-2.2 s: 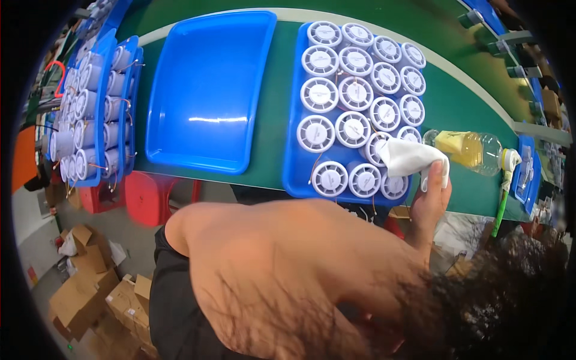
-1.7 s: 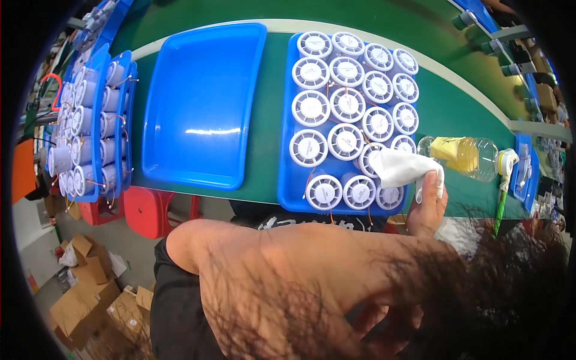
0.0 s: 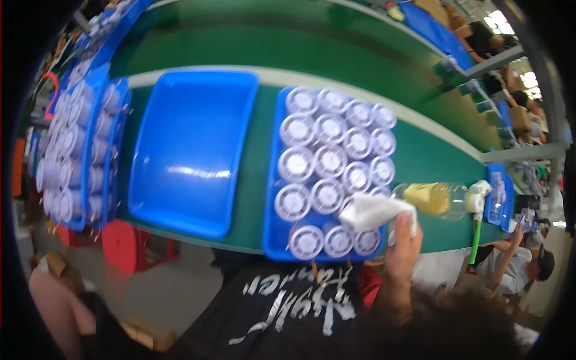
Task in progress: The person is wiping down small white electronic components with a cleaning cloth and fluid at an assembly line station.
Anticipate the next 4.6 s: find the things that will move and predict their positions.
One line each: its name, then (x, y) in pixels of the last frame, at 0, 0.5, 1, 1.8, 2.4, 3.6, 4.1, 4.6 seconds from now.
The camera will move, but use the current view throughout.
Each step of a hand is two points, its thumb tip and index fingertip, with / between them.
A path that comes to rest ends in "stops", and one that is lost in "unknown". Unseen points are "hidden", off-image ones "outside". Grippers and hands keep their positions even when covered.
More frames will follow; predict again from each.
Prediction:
white cleaning cloth: (376, 212) (379, 200) (368, 211) (334, 245) (337, 325) (351, 265) (368, 240) (357, 262)
white cylindrical component with wire: (47, 174) (47, 174) (53, 163) (173, 258) (335, 305) (333, 253) (329, 261) (328, 244)
right hand: (400, 216)/(386, 206) (388, 220)/(379, 208) (381, 212)/(382, 200) (331, 268)/(347, 232) (339, 266)/(304, 289) (343, 277)/(347, 262) (386, 217)/(359, 213) (364, 265)/(355, 247)

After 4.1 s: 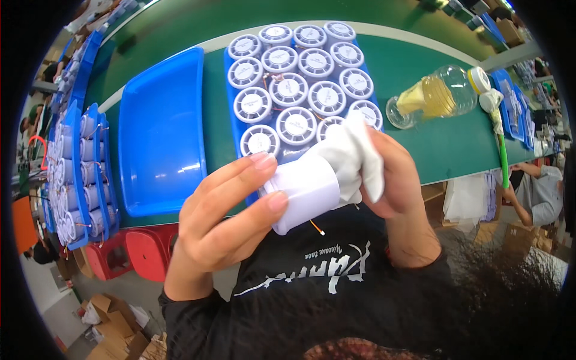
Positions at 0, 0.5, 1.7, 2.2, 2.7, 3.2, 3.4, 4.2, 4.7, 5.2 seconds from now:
white cleaning cloth: (355, 157) (341, 187) (340, 181) (337, 182) (318, 173) (375, 132) (287, 173) (371, 144) (362, 146) (358, 160)
white cylindrical component with wire: (301, 193) (299, 173) (312, 174) (310, 173) (292, 172) (293, 176) (290, 197) (296, 189) (288, 185) (282, 183)
left hand: (273, 201)/(282, 188) (290, 202)/(265, 140) (295, 207)/(266, 139) (294, 208)/(273, 138) (275, 203)/(266, 151) (276, 210)/(242, 145) (274, 218)/(223, 156) (277, 216)/(235, 157) (273, 214)/(224, 152) (267, 214)/(214, 146)
right hand: (368, 123)/(331, 127) (351, 188)/(334, 168) (336, 188)/(332, 178) (331, 195)/(334, 179) (324, 141)/(307, 161) (372, 146)/(350, 122) (314, 191)/(298, 158) (398, 167)/(368, 124) (376, 160)/(352, 133) (384, 171)/(359, 139)

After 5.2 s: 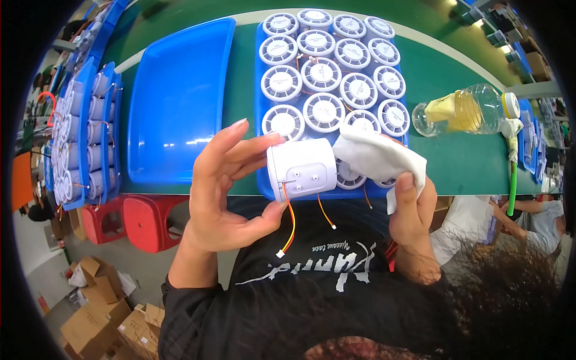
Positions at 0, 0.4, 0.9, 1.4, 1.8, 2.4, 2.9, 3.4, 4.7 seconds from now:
white cleaning cloth: (382, 158) (387, 154) (401, 173) (359, 221) (352, 221) (368, 218) (368, 217) (358, 215) (312, 239)
white cylindrical component with wire: (301, 168) (286, 167) (289, 170) (294, 171) (273, 173) (264, 178) (280, 169) (281, 162) (277, 171)
left hand: (280, 198)/(239, 117) (264, 193)/(233, 141) (262, 193)/(252, 168) (270, 194)/(266, 182) (245, 192)/(251, 165) (236, 199)/(257, 162) (267, 188)/(293, 161) (228, 163)/(220, 134) (253, 159)/(253, 119)
right hand: (407, 174)/(385, 138) (407, 175)/(397, 151) (432, 190)/(413, 162) (398, 210)/(358, 205) (389, 209)/(347, 214) (406, 205)/(360, 211) (401, 207)/(363, 210) (378, 205)/(350, 205) (325, 239)/(309, 238)

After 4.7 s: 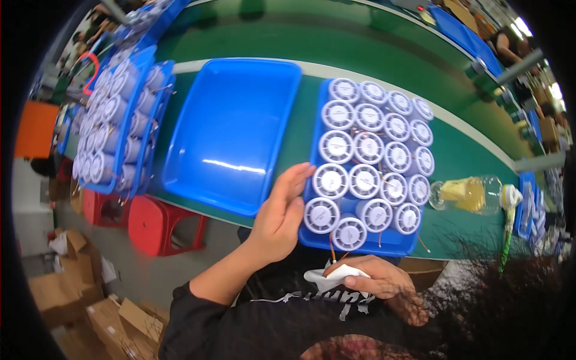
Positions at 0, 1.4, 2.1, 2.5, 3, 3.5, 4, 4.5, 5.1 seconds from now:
white cleaning cloth: (335, 278) (470, 229) (472, 234) (473, 237) (472, 234) (475, 238) (468, 284) (373, 257) (325, 244)
white cylindrical component with wire: (321, 216) (373, 203) (396, 211) stops
blue tray of white components: (371, 164) (412, 165) (424, 170) stops
empty blue tray: (232, 135) (232, 135) (232, 135) (232, 135) (303, 142) (306, 143) (312, 147) (324, 139) (320, 142)
clear bottle of yellow fluid: (472, 194) (482, 201) (490, 215) stops
left hand: (300, 200)/(307, 165) (366, 170)/(366, 140) (374, 181)/(381, 146) (220, 139)/(211, 116) (369, 202)/(367, 157) (295, 230)/(317, 199) (313, 230)/(336, 202) (360, 241)/(375, 200) (131, 148)/(119, 134)
right hand: (348, 279)/(331, 277) (492, 231)/(490, 212) (497, 244)/(496, 225) (486, 240)/(488, 229) (489, 240)/(489, 222) (491, 246)/(492, 229) (484, 293)/(485, 269) (400, 253)/(368, 240) (344, 240)/(320, 228)

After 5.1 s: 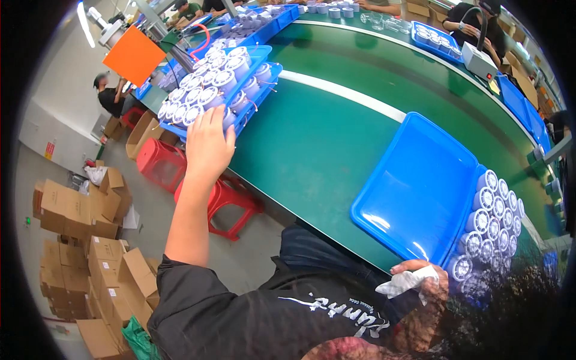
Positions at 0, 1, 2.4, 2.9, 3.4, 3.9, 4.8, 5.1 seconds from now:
white cleaning cloth: (407, 283) (409, 268) (411, 260) (403, 238) (404, 260) (407, 256) (398, 254) (404, 255)
blue tray of white components: (212, 92) (208, 88) (330, 148) (335, 147) stops
left hand: (230, 126)/(222, 107) (170, 114)/(179, 109) (294, 179)/(289, 167) (346, 285)/(372, 249) (386, 231)/(400, 234) (380, 271)/(391, 253) (409, 227)/(399, 225) (394, 218)/(396, 220)
right hand: (429, 282)/(402, 268) (428, 263)/(401, 257) (433, 264)/(423, 257) (415, 251)/(418, 221) (420, 270)/(422, 254) (428, 255)/(423, 237) (395, 283)/(400, 250) (427, 269)/(421, 245)

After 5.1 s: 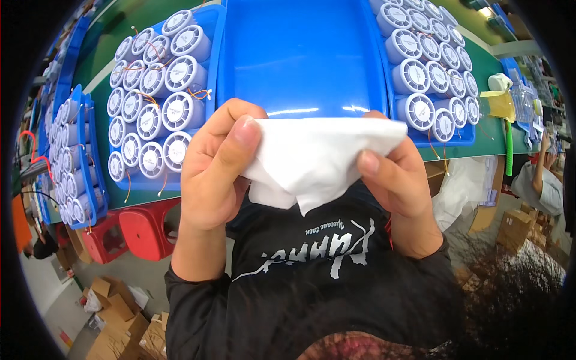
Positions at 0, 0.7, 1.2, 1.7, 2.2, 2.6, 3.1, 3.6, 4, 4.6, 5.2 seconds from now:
white cleaning cloth: (315, 157) (307, 131) (323, 126) (323, 162) (282, 158) (299, 169) (315, 155) (299, 191) (314, 152) (328, 135) (357, 174)
left hand: (251, 125)/(264, 121) (261, 109)/(282, 96) (311, 140)/(310, 113) (288, 126)/(291, 101) (289, 159)/(280, 148) (301, 182)/(297, 180) (266, 175)/(254, 165) (255, 182)/(245, 136) (214, 133)/(297, 110) (299, 172)/(302, 107) (291, 170)/(310, 134)
right hand: (365, 155)/(337, 121) (336, 162)/(328, 136) (365, 98)/(365, 74) (362, 216)/(351, 207) (373, 142)/(364, 132) (339, 134)/(338, 138) (405, 116)/(389, 117) (378, 203)/(306, 157) (367, 119)/(353, 114) (368, 144)/(373, 96) (397, 185)/(399, 167)

